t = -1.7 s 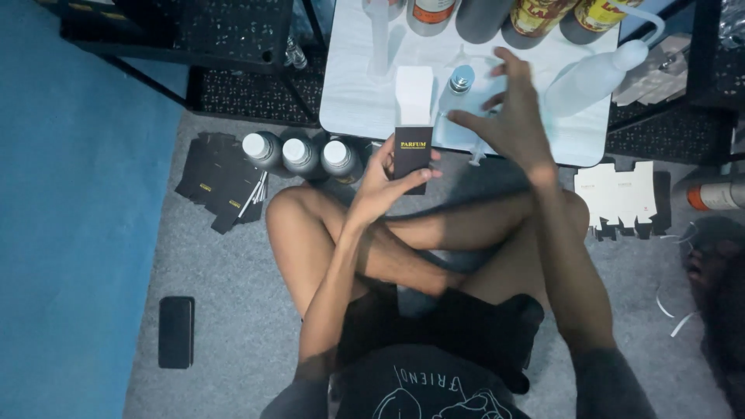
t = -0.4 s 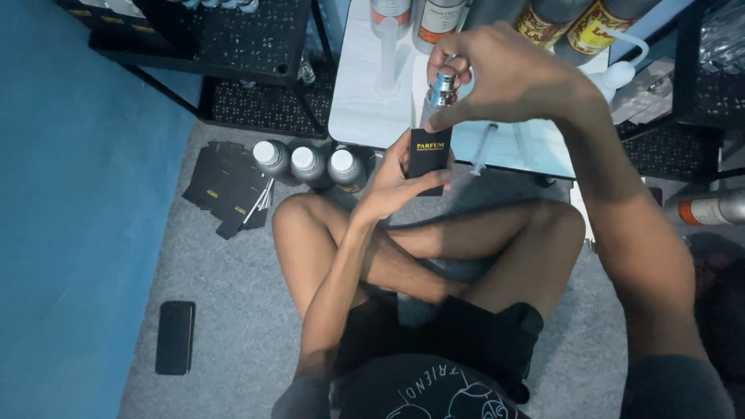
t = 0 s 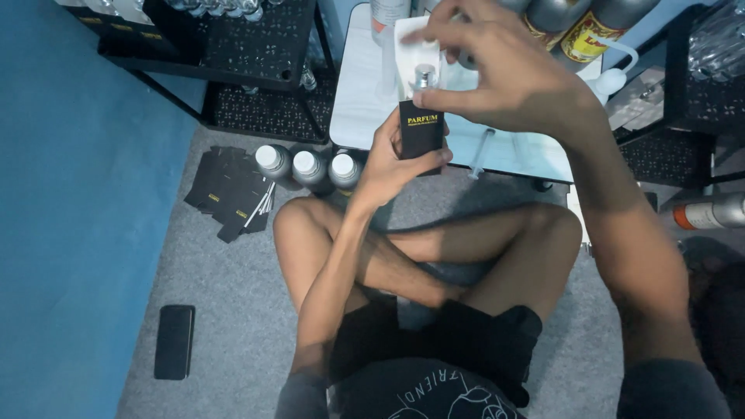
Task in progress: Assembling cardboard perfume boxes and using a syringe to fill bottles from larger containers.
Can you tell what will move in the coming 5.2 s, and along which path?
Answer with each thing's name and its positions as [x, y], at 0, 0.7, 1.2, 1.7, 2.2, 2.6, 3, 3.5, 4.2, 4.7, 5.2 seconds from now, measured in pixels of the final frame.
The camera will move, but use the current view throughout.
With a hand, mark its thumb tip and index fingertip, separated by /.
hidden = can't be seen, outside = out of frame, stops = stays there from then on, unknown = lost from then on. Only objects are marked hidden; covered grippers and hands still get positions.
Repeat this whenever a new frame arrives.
black cardboard perfume box: [421, 132] [427, 160] [436, 179] [433, 185] [438, 190] [421, 183] [368, 130] [202, 30] [180, 26] [155, 34] [155, 34]
small glass perfume bottle: [424, 86] [426, 125] [435, 150] [436, 164] [437, 166] [415, 152] [365, 98] outside outside [142, 8] [142, 8]
left hand: [445, 158]/[436, 119] [443, 178]/[422, 119] [453, 197]/[425, 136] [453, 205]/[438, 156] [452, 213]/[441, 162] [448, 212]/[415, 147] [398, 177]/[345, 109] [244, 73]/[207, 39] [197, 49]/[130, 18] [210, 77]/[159, 72] [397, 172]/[376, 120]
right hand: [422, 101]/[414, 44] [428, 157]/[423, 116] [436, 171]/[461, 125] [443, 182]/[450, 164] [440, 192]/[451, 173] [423, 203]/[435, 159] [379, 151]/[393, 104] [243, 56]/[233, 11] [220, 55]/[211, 10] [228, 50]/outside [345, 153]/[339, 94]

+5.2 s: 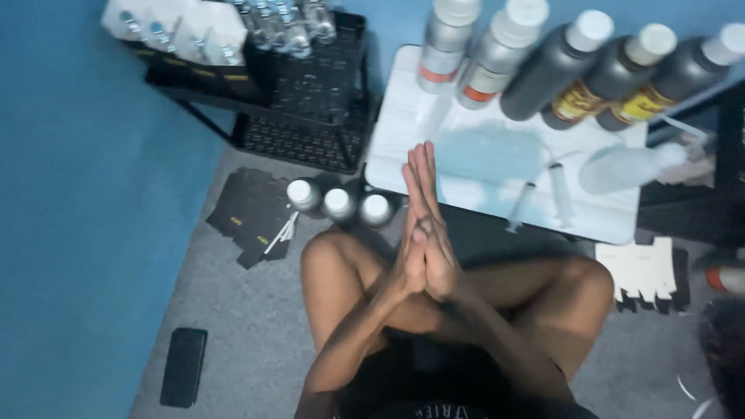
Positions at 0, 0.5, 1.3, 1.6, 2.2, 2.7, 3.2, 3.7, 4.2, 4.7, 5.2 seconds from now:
small glass perfume bottle: hidden hidden [324, 29] [324, 29] [335, 31] [468, 204] [525, 209] [512, 204] [496, 200] stops
silver spray pump cap: hidden hidden outside outside [334, 6] [477, 185] [539, 198] [528, 191] [510, 187] stops
left hand: [454, 235]/[433, 177] [472, 284]/[464, 218] [439, 285]/[437, 269] [346, 91]/[342, 89] [343, 77]/[327, 60] [480, 216]/[479, 182] [528, 215]/[542, 198] [521, 205]/[529, 196] [512, 199]/[513, 198] [516, 199]/[513, 190] [518, 201]/[514, 189]
right hand: [408, 217]/[403, 155] [485, 301]/[487, 214] [412, 240]/[397, 236] [343, 65]/[340, 23] [330, 41]/[336, 9] [453, 205]/[477, 188] [520, 209]/[537, 191] [511, 194]/[537, 187] [503, 185]/[516, 180] [506, 208]/[507, 184] [508, 197]/[506, 169]

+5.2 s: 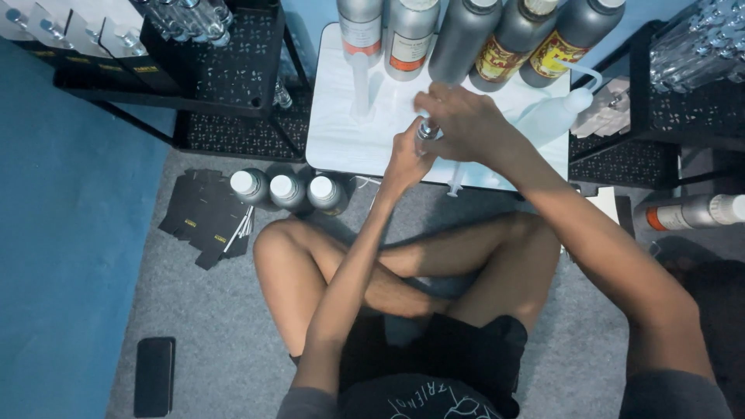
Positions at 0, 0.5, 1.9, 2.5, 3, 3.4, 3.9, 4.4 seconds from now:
silver spray pump cap: [428, 129] [427, 135] [427, 134] [429, 129] [430, 135] [488, 97] [459, 122] [455, 121]
right hand: [430, 140]/[422, 110] [439, 145]/[423, 136] [435, 144]/[429, 132] [425, 141]/[433, 125] [448, 138]/[429, 138] [489, 118]/[479, 101] [452, 130]/[462, 116] [450, 126]/[462, 103]

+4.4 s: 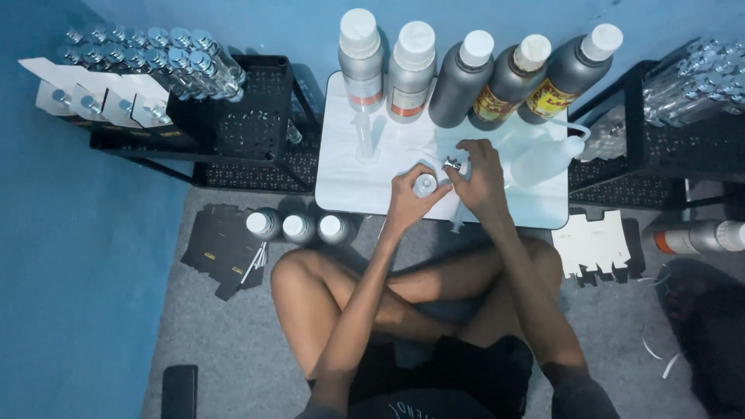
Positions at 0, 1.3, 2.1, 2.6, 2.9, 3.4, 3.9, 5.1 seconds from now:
silver spray pump cap: [452, 165] [441, 186] stops
left hand: [450, 187]/[435, 184] [452, 101]/[423, 45] [481, 68]/[488, 13] [467, 57]/[485, 49] [470, 46]/[486, 38] [453, 61]/[475, 41] [508, 75]/[540, 13] [459, 65]/[476, 55]
right hand: [448, 170]/[458, 148] [448, 233]/[449, 210] [451, 233]/[462, 200] [452, 235]/[464, 203] [450, 235]/[463, 203] [450, 235]/[462, 204] [447, 235]/[461, 204] [453, 232]/[466, 205]

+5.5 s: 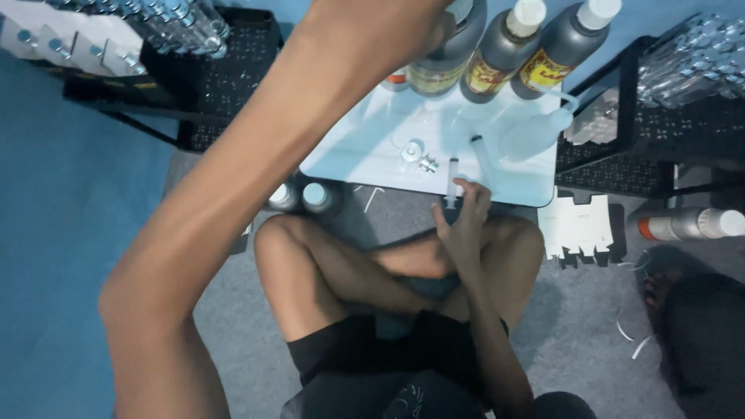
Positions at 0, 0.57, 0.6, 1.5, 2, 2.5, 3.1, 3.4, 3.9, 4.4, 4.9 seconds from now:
small glass perfume bottle: [412, 152] [412, 152] [412, 152] [412, 152] [412, 152] [412, 152] [412, 152] [412, 152] [427, 148] [415, 159] [415, 159]
large dark bottle with yellow label: [442, 56] [371, 117] [376, 113] [451, 55] [457, 51] [446, 66] stops
large dark bottle with yellow label: [559, 55] [559, 55] [559, 55] [561, 47] [620, 32] [546, 148] [366, 150] [368, 142] [388, 150] [387, 157] [386, 151]
white screw cap: [598, 10] [598, 10] [598, 10] [597, 3] outside [686, 108] [376, 115] [371, 108] [392, 121] stops
left hand: [416, 37]/outside [370, 87]/[383, 55] [373, 83]/[390, 49] [458, 12]/outside [457, 28]/outside [458, 240]/[452, 123] [380, 181]/[355, 136] [385, 175]/[361, 134] [408, 180]/[379, 134] [400, 147]/[394, 96] [412, 131]/[389, 111]
right hand: [434, 210]/[456, 181] [436, 222]/[459, 198] [436, 223]/[459, 199] [544, 70]/[594, 12] [593, 52]/[679, 6] [525, 155]/[543, 97] [375, 179]/[393, 116] [406, 174]/[429, 129] [414, 155]/[428, 138] [379, 175]/[409, 109] [364, 154]/[390, 113]

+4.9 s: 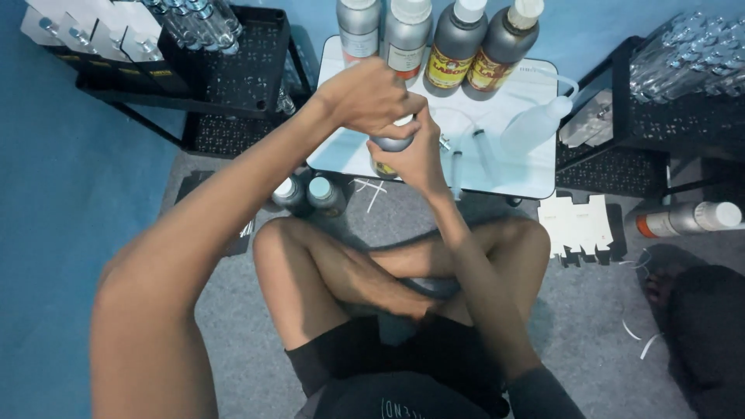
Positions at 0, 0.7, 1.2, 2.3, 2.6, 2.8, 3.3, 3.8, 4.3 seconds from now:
white screw cap: [400, 115] [398, 114] [396, 114] [400, 115] [387, 87] [322, 104] [336, 154] [337, 152] [340, 149]
left hand: [419, 122]/[396, 103] [449, 114]/[386, 107] [424, 97]/[377, 76] [413, 124]/[404, 88] [394, 109]/[390, 59] [330, 123]/[306, 106] [341, 171]/[325, 146] [409, 168]/[358, 115] [421, 123]/[406, 106]
right hand: [372, 144]/[398, 104] [366, 140]/[397, 103] [367, 142]/[397, 100] [366, 148]/[401, 103] [369, 147]/[401, 107] [368, 144]/[396, 104] [365, 148]/[392, 107] [444, 153]/[467, 130] [467, 200]/[476, 203]

